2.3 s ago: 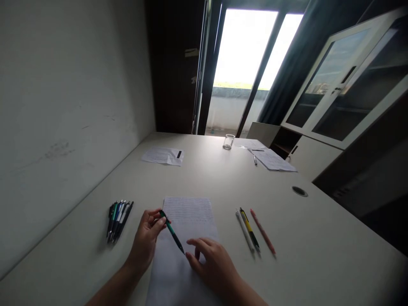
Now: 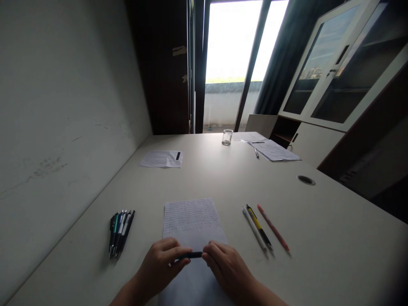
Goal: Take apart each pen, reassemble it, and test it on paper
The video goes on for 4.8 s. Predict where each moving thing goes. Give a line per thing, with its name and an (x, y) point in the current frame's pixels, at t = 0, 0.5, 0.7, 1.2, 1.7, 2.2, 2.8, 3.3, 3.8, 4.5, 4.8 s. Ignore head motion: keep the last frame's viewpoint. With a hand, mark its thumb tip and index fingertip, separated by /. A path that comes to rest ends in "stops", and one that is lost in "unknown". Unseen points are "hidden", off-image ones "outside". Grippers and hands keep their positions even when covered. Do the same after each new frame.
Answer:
green pen barrel: (189, 255) (191, 256) (191, 256) (191, 257) (191, 257) (191, 258) (191, 259) (192, 264) (193, 265) (192, 267) (192, 261)
left hand: (186, 261)/(194, 252) (187, 261)/(195, 255) (187, 261)/(194, 255) (188, 262)/(195, 257) (189, 262)/(194, 258) (184, 259)/(193, 259) (183, 260)/(191, 264) (196, 274)/(196, 264) (192, 269)/(199, 266) (192, 273)/(196, 278) (188, 265)/(193, 269)
right hand: (205, 255)/(205, 262) (204, 254)/(205, 262) (204, 255)/(204, 261) (205, 255)/(204, 260) (205, 256)/(205, 262) (206, 255)/(204, 263) (205, 256)/(206, 265) (201, 259)/(209, 271) (203, 259)/(209, 272) (200, 265)/(209, 273) (203, 258)/(205, 266)

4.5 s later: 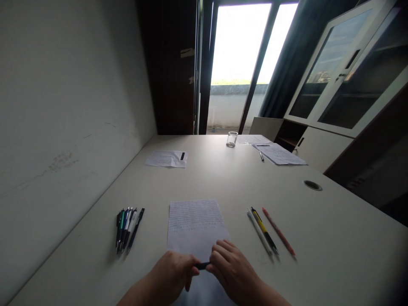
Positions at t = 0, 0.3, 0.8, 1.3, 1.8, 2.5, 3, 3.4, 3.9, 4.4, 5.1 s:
green pen barrel: (198, 266) (198, 260) (197, 256) (197, 257) (197, 257) (197, 256) (197, 257) (197, 256) (197, 257) (197, 255) (198, 254)
left hand: (198, 271)/(202, 276) (194, 263)/(198, 268) (194, 261)/(198, 264) (194, 261)/(197, 265) (194, 261)/(197, 266) (194, 261)/(198, 264) (194, 261)/(197, 264) (194, 261)/(197, 264) (194, 261)/(197, 264) (194, 261)/(197, 264) (192, 260)/(204, 249)
right hand: (207, 264)/(214, 273) (209, 257)/(211, 265) (209, 260)/(207, 256) (211, 258)/(207, 258) (211, 258)/(207, 259) (211, 260)/(207, 257) (211, 260)/(207, 257) (211, 257)/(208, 259) (211, 256)/(207, 258) (209, 258)/(206, 257) (209, 254)/(210, 254)

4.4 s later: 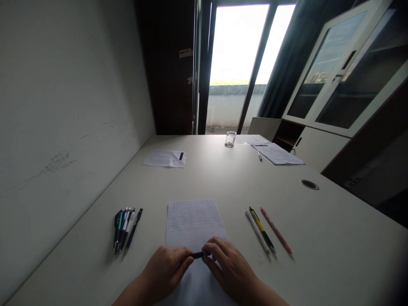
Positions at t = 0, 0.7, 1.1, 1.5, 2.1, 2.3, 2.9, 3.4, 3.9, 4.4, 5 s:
green pen barrel: (194, 255) (196, 254) (193, 255) (191, 252) (164, 226) (161, 220) (158, 224) (159, 222) (166, 231) (174, 236) (174, 232)
metal pen tip cone: hidden (208, 251) (208, 252) (210, 248) hidden hidden hidden hidden (177, 243) stops
left hand: (191, 260)/(195, 263) (190, 259)/(202, 248) (188, 262)/(204, 253) (187, 258)/(202, 248) (167, 230)/(175, 216) (162, 226)/(167, 212) (161, 225)/(166, 212) (161, 225)/(167, 212) (167, 234)/(175, 220) (170, 243)/(181, 230) (168, 239)/(182, 227)
right hand: (206, 258)/(204, 256) (206, 253)/(208, 254) (206, 255)/(208, 255) (207, 252)/(208, 251) (207, 250)/(199, 244) (209, 249)/(196, 244) (185, 241)/(182, 244) (179, 243)/(177, 246) (187, 224)/(185, 223) (186, 227)/(185, 231) (191, 221)/(192, 225)

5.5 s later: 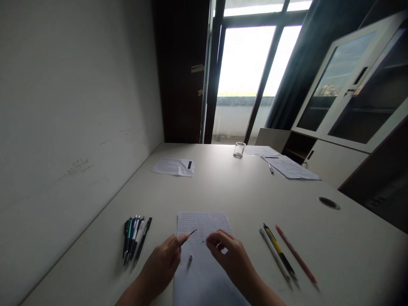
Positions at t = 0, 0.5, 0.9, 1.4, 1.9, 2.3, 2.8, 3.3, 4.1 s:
green pen barrel: (182, 241) (180, 241) (180, 242) (180, 243) (186, 255) (187, 255) (184, 251) stops
small pen spring: (204, 241) (201, 249) (198, 255) stops
thin ink refill: (192, 233) (190, 231) (190, 232) (190, 233) (199, 249) (202, 246) (217, 235) (221, 245) (211, 262)
left hand: (179, 249)/(191, 236) (178, 249)/(189, 235) (178, 250)/(189, 236) (177, 250)/(189, 235) (182, 261)/(198, 251) (182, 259)/(197, 249) (181, 257)/(194, 248) (180, 254)/(193, 243) (181, 257)/(189, 242)
right hand: (210, 243)/(209, 246) (203, 259)/(198, 263) (203, 263)/(201, 265) (202, 259)/(199, 264) (206, 249)/(203, 247) (211, 243)/(211, 248) (231, 234)/(229, 235) (228, 249)/(229, 248) (216, 283)/(217, 288)

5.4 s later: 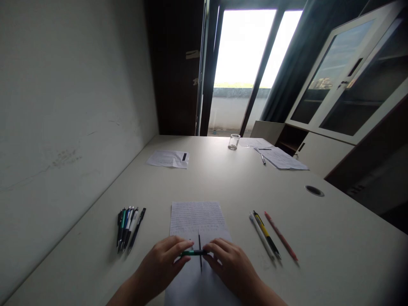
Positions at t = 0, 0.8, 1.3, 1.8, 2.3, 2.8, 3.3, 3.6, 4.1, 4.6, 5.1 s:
green pen barrel: (193, 252) (193, 252) (194, 251) (195, 249) (202, 240) (212, 231) (209, 234) (210, 232) (213, 232) (216, 229) (210, 231)
left hand: (187, 258)/(194, 246) (189, 257)/(192, 248) (186, 253)/(190, 242) (185, 254)/(190, 243) (187, 253)/(192, 236) (181, 247)/(189, 239) stops
right hand: (207, 255)/(204, 253) (207, 255)/(203, 252) (206, 258)/(202, 255) (209, 254)/(203, 250) (209, 250)/(205, 248) (213, 247)/(208, 244) (213, 245)/(208, 243) (213, 245)/(207, 243) (214, 243)/(209, 240) (214, 241)/(210, 238) (216, 242)/(211, 237)

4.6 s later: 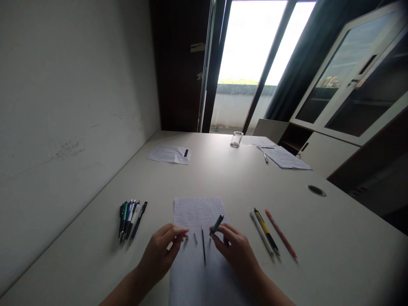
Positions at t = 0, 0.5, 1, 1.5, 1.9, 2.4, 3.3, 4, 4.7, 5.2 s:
green pen barrel: (217, 224) (211, 226) (195, 238) (197, 235) (196, 234) (196, 235) (192, 230) (193, 231) (201, 240) (219, 225)
black pen grip sleeve: hidden hidden (211, 238) (215, 235) (216, 234) stops
left hand: (180, 238)/(189, 233) (181, 238)/(189, 232) (184, 242)/(190, 234) (184, 239)/(189, 235) (184, 240)/(189, 235) (183, 239)/(189, 234) (181, 235)/(186, 231) (183, 236)/(187, 232) (185, 243)/(187, 238) (177, 229)/(179, 229)
right hand: (215, 235)/(211, 233) (217, 236)/(212, 231) (212, 241)/(207, 234) (216, 238)/(211, 231) (219, 237)/(213, 229) (221, 236)/(214, 229) (222, 237)/(218, 236) (224, 236)/(220, 226) (224, 245)/(217, 242) (241, 239)/(239, 235)

